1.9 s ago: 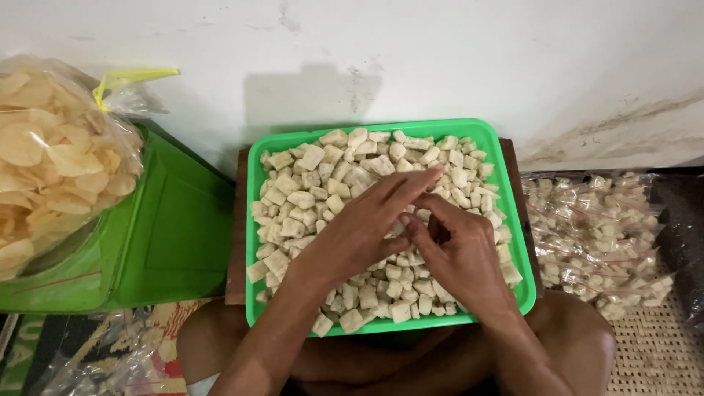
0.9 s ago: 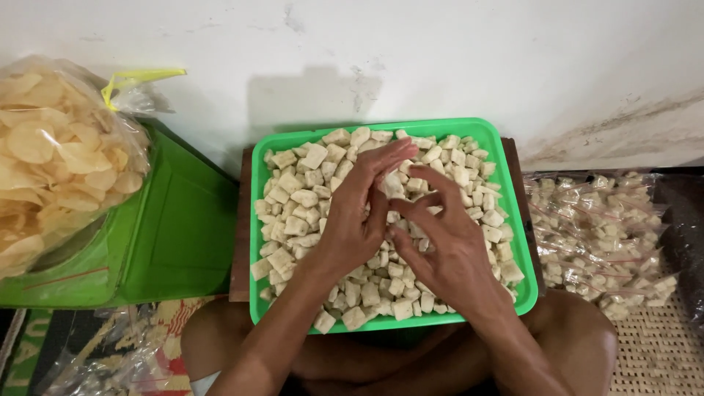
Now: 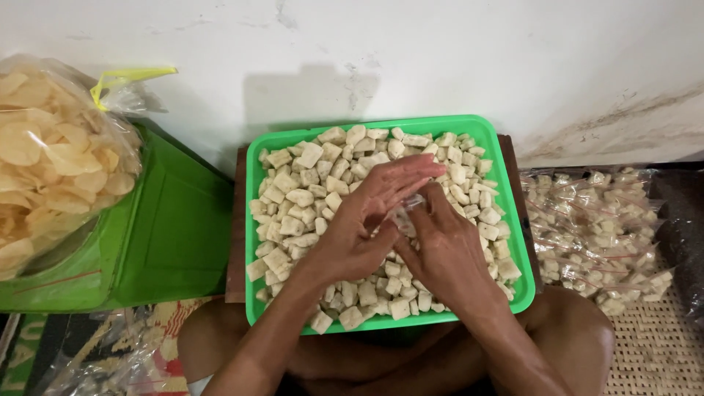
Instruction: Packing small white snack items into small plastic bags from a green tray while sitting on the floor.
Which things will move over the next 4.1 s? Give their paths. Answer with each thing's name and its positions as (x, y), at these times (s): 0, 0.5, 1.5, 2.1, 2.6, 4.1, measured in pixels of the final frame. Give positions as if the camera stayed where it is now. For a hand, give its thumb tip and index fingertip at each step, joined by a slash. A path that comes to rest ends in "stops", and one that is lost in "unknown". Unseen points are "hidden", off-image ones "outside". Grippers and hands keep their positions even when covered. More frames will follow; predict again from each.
small clear zip bag: (406, 213) (409, 210) (388, 193) (400, 208) (401, 211) (406, 207)
left hand: (397, 217)/(427, 159) (410, 233)/(428, 169) (402, 214)/(397, 165) (412, 224)/(415, 187) (411, 235)/(421, 192) (412, 233)/(415, 186)
right hand: (396, 224)/(400, 203) (407, 230)/(404, 210) (427, 229)/(429, 210) (431, 224)/(449, 202) (421, 225)/(431, 214) (410, 235)/(398, 214)

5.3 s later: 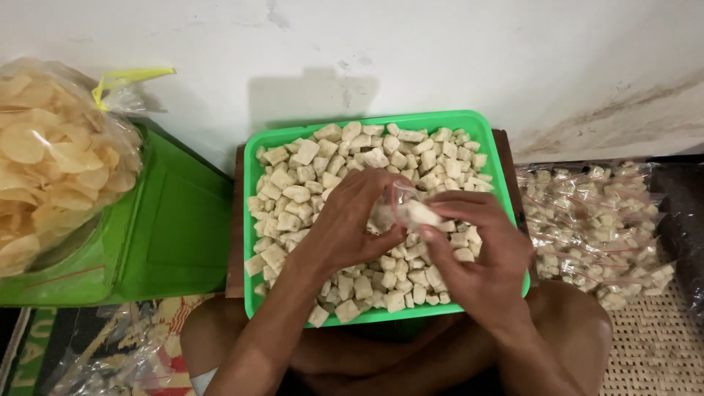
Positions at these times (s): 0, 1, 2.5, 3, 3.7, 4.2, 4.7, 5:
small clear zip bag: (391, 207) (397, 207) (383, 199) (390, 212) (389, 208) (385, 209) (340, 191) (342, 187)
white snack piece: hidden hidden (430, 205) (401, 207) hidden hidden hidden hidden
left hand: (404, 224)/(405, 185) (410, 234)/(405, 188) (406, 214)/(385, 182) (407, 235)/(406, 189) (396, 221)/(395, 187) (409, 213)/(396, 187) (370, 185)/(367, 157) (378, 187)/(370, 153)
right hand: (421, 223)/(437, 206) (406, 222)/(402, 215) (428, 221)/(431, 202) (411, 210)/(407, 203) (420, 221)/(422, 212) (391, 234)/(409, 228) (390, 230)/(400, 228) (396, 228)/(402, 222)

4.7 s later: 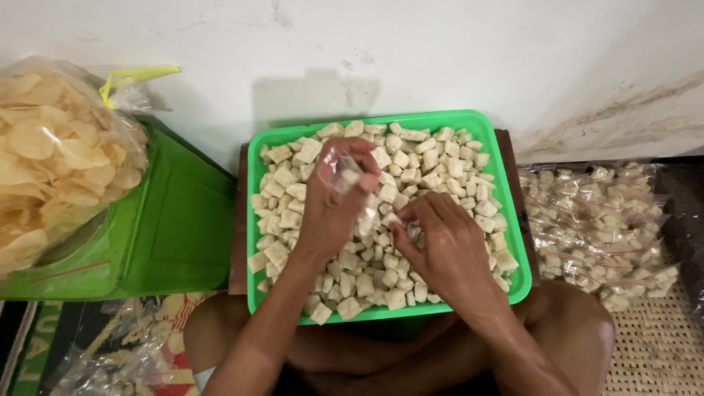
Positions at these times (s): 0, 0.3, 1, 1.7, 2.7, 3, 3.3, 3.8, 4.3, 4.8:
small clear zip bag: (348, 185) (350, 180) (389, 213) (403, 193) (405, 202) (418, 189) (410, 195) (407, 198) (399, 200) (383, 189)
left hand: (378, 178)/(376, 151) (386, 181)/(379, 147) (411, 226)/(412, 177) (405, 225)/(402, 168) (407, 229)/(410, 175) (410, 215)/(408, 169) (402, 217)/(406, 172) (411, 221)/(408, 173) (415, 228)/(403, 174) (410, 207)/(382, 169)
right hand: (397, 225)/(406, 223) (403, 223)/(409, 217) (407, 213)/(401, 205) (417, 212)/(421, 208) (406, 224)/(405, 210) (433, 205)/(427, 205) (430, 212)/(419, 215) (423, 212)/(410, 213) (420, 218)/(407, 211) (427, 212)/(427, 202)

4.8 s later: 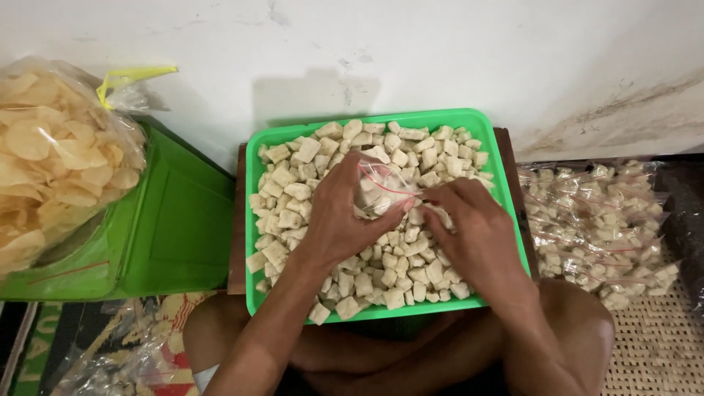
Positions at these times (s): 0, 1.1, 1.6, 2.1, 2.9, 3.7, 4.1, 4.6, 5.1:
small clear zip bag: (382, 188) (391, 196) (398, 207) (400, 206) (395, 203) (399, 203) (411, 212) (407, 211) (406, 218)
white snack piece: hidden (451, 189) (429, 195) (418, 204) (408, 203) hidden hidden hidden hidden
left hand: (409, 206)/(381, 168) (420, 224)/(404, 184) (408, 233)/(405, 186) (410, 225)/(407, 183) (407, 227)/(407, 177) (418, 230)/(404, 176) (401, 193)/(403, 190) (397, 186)/(396, 183) (407, 199)/(404, 190)
right hand: (427, 211)/(426, 201) (456, 193)/(462, 180) (438, 206)/(447, 190) (426, 214)/(427, 193) (416, 213)/(407, 185) (415, 208)/(412, 200) (435, 195)/(427, 191) (444, 193)/(444, 188) (428, 198)/(426, 194)

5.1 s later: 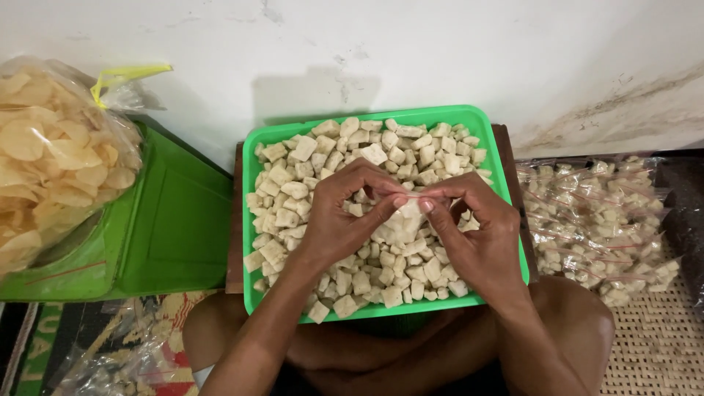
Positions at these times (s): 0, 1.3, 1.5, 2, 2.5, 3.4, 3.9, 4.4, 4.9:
small clear zip bag: (403, 217) (407, 219) (408, 211) (409, 208) (406, 204) (598, 197) (663, 192) (659, 201) hidden
left hand: (403, 198)/(401, 189) (405, 203)/(402, 197) (397, 195)/(393, 191) (391, 186)/(390, 180) (373, 171)/(372, 169) (306, 178)/(303, 173) unknown
right hand: (424, 196)/(421, 193) (418, 201)/(420, 200) (432, 196)/(433, 193) (435, 192)/(435, 190) (445, 184)/(442, 181) (640, 188)/(639, 183) outside (703, 201)/(703, 180) (564, 216)/(562, 202)

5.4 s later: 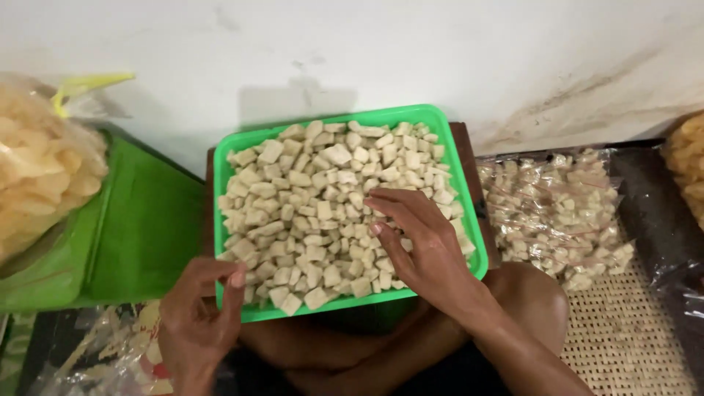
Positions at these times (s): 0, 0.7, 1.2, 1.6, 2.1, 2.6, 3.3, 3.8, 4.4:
small clear zip bag: hidden hidden hidden hidden hidden outside outside (314, 233) (329, 236)
left hand: (241, 278)/(237, 274) outside outside outside outside outside outside unknown
right hand: (373, 227)/(367, 203) (238, 331)/(223, 324) (169, 375)/(160, 376) outside outside outside (106, 391)/(86, 373) (335, 204)/(330, 194) (337, 199)/(334, 198)

